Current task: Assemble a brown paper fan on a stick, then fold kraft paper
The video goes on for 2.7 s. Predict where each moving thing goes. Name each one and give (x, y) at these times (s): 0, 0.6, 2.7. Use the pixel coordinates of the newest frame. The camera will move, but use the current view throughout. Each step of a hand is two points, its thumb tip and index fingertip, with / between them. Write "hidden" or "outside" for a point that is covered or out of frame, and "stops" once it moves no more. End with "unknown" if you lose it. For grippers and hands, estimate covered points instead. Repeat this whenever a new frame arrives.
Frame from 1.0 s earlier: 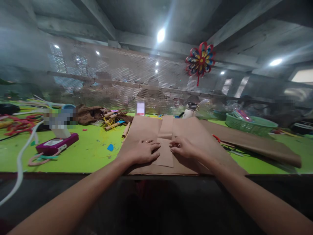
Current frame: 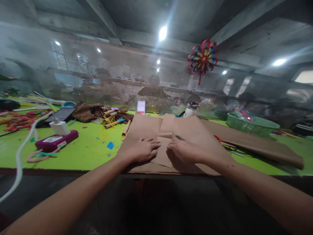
long folded kraft paper strip: (165, 142) (165, 143) (166, 134)
left hand: (159, 152)/(163, 146) (159, 152)/(163, 146) (159, 144)/(159, 145)
right hand: (174, 151)/(172, 155) (171, 155)/(169, 156) (171, 141)/(173, 146)

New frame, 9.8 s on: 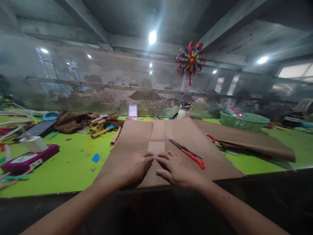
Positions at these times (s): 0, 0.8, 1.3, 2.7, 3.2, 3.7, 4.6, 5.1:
red utility knife: (188, 153) (188, 153) hidden (175, 139) (175, 147) (178, 159) (177, 167) (176, 171)
large kraft paper sheet: (167, 149) (167, 149) (163, 138) (167, 128) (174, 129) (173, 135) (175, 139) (173, 140)
long folded kraft paper strip: (157, 138) (157, 142) hidden (157, 147) (160, 142) (161, 147) (160, 151) (159, 158)
left hand: (150, 164)/(157, 162) (150, 162)/(150, 166) (148, 161)/(149, 165) (150, 156)/(153, 148) (149, 157)/(154, 145) (150, 160)/(152, 160) (150, 155)/(156, 153) (148, 156)/(156, 155)
right hand: (156, 173)/(154, 161) (170, 162)/(169, 161) (183, 152)/(185, 154) (175, 141)/(173, 141) (176, 150)/(172, 148) (177, 161)/(171, 159) (175, 167)/(167, 163) (175, 173)/(166, 160)

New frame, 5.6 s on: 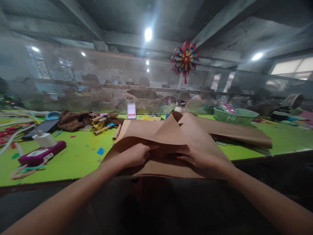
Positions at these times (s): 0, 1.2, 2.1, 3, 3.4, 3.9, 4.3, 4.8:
red utility knife: (178, 156) (178, 155) (177, 161) (176, 168) (174, 166) (168, 166) (166, 166) (163, 166)
left hand: (152, 154)/(160, 148) (159, 145)/(160, 140) (156, 147)/(164, 147) (161, 153)/(163, 152) stops
right hand: (177, 157)/(168, 154) (180, 157)/(172, 155) (180, 163)/(178, 163) (179, 172)/(172, 165) (175, 169)/(173, 168) (170, 169)/(169, 167) (168, 169)/(168, 168) (163, 171)/(161, 168)

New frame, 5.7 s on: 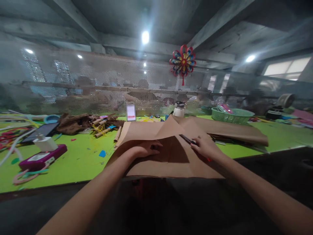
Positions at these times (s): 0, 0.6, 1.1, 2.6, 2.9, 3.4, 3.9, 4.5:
large kraft paper sheet: (168, 134) (167, 133) (166, 136) (170, 132) (162, 131) (159, 135) stops
long folded kraft paper strip: hidden hidden (159, 155) (163, 148) (163, 151) (163, 152) (163, 153) (164, 146)
small folded kraft paper piece: hidden hidden hidden (227, 139) (178, 148) (163, 144) (163, 145) (163, 149)
left hand: (158, 153)/(162, 148) (156, 145)/(163, 143) (155, 146)/(163, 142) (160, 148)/(162, 146) (159, 150)/(161, 146) (155, 146)/(159, 141) (155, 148)/(160, 146) (157, 149)/(160, 149)
right hand: (192, 144)/(191, 141) (164, 154)/(165, 150) unknown

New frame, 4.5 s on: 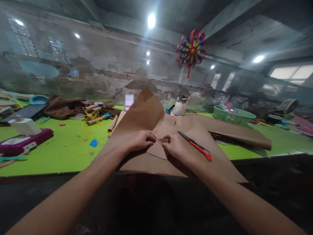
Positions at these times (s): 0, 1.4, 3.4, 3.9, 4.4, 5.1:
large kraft paper sheet: (159, 130) (171, 140) stops
long folded kraft paper strip: (161, 141) (163, 135) (159, 144) stops
small folded kraft paper piece: (159, 144) hidden (161, 128) (162, 128) (162, 130) (163, 135)
left hand: (154, 143)/(157, 144) (154, 145)/(156, 146) (146, 143)/(157, 135) (149, 143)/(155, 139) (157, 141)/(154, 138) (157, 141)/(153, 137)
right hand: (164, 144)/(162, 139) (161, 161)/(161, 159) (162, 139)/(154, 139) (163, 136)/(155, 135) unknown

